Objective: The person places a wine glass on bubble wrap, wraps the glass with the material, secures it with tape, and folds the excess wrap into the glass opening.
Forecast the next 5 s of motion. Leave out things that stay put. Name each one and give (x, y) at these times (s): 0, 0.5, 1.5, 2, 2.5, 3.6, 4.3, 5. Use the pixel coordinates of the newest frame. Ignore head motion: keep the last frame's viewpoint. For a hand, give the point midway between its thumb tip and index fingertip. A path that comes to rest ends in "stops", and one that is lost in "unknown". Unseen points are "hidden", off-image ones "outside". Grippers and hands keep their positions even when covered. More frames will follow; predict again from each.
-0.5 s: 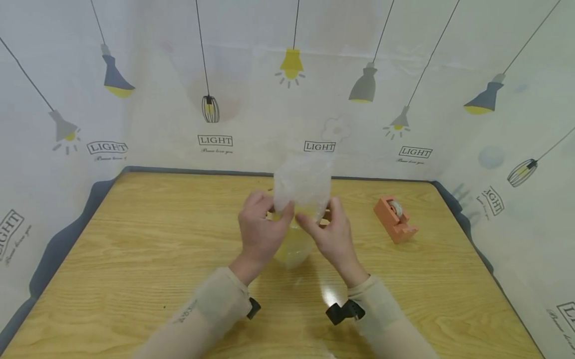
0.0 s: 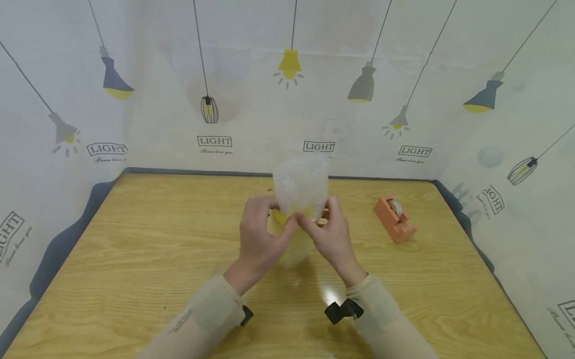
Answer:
left hand: (289, 209) (292, 219) (293, 221) (292, 217) (293, 206) (290, 198) stops

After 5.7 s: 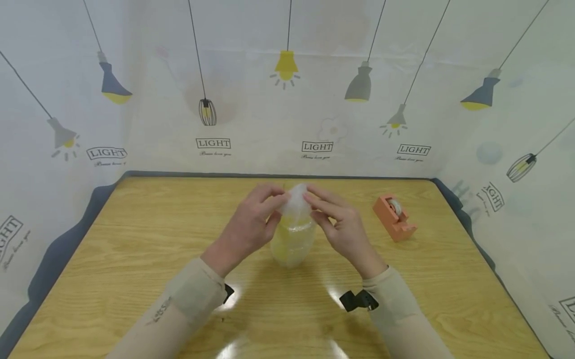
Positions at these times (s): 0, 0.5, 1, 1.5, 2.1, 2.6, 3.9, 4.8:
left hand: (286, 203) (290, 213) (291, 219) (292, 223) (291, 223) (291, 224) stops
right hand: (307, 203) (308, 205) (307, 207) (307, 211) (301, 214) (299, 221) (297, 224) (293, 225)

